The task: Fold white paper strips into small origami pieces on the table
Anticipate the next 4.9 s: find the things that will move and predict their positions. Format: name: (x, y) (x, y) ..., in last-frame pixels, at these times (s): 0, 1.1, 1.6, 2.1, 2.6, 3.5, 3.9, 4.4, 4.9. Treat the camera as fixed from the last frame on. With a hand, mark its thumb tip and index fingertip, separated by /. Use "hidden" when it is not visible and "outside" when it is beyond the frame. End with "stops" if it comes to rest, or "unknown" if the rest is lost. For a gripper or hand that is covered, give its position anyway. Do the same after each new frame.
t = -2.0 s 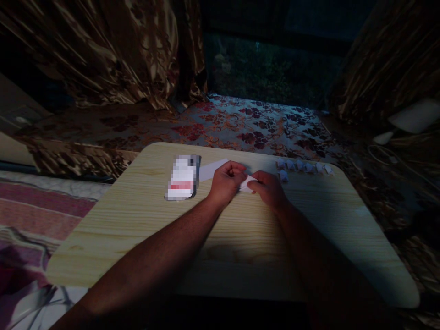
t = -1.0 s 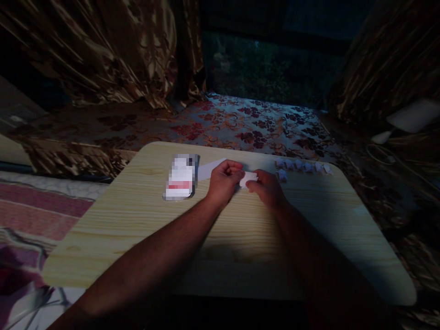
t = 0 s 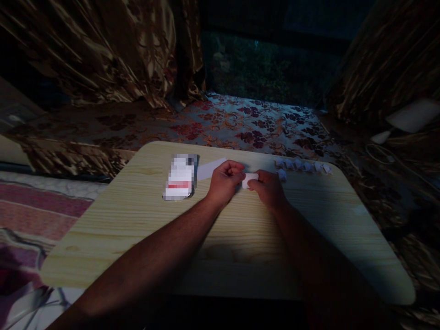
small folded white paper: (250, 181) (249, 183) (249, 185) (248, 185) (248, 182) (246, 169) stops
left hand: (246, 176)/(243, 170) (248, 178)/(245, 172) (248, 179)/(246, 173) (248, 179)/(246, 172) (245, 176)/(243, 170) (250, 176)/(245, 174) (249, 175)/(247, 174) (249, 177)/(246, 179) (248, 177)/(246, 179)
right hand: (250, 184)/(250, 186) (250, 180)/(250, 182) (250, 181)/(250, 182) (250, 180)/(250, 182) (251, 176)/(250, 178) (252, 175)/(257, 173) (252, 174)/(255, 173) (252, 176)/(253, 174) (252, 178)/(251, 175)

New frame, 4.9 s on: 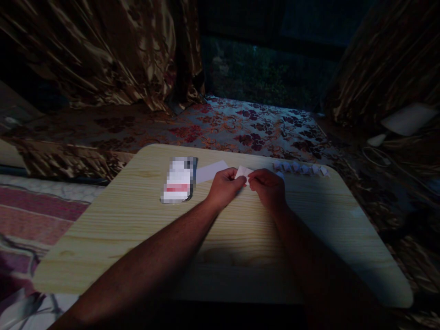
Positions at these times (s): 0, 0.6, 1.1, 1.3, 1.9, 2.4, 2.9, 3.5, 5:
small folded white paper: (243, 173) (243, 173) (243, 173) (243, 173) (242, 172) (244, 182) stops

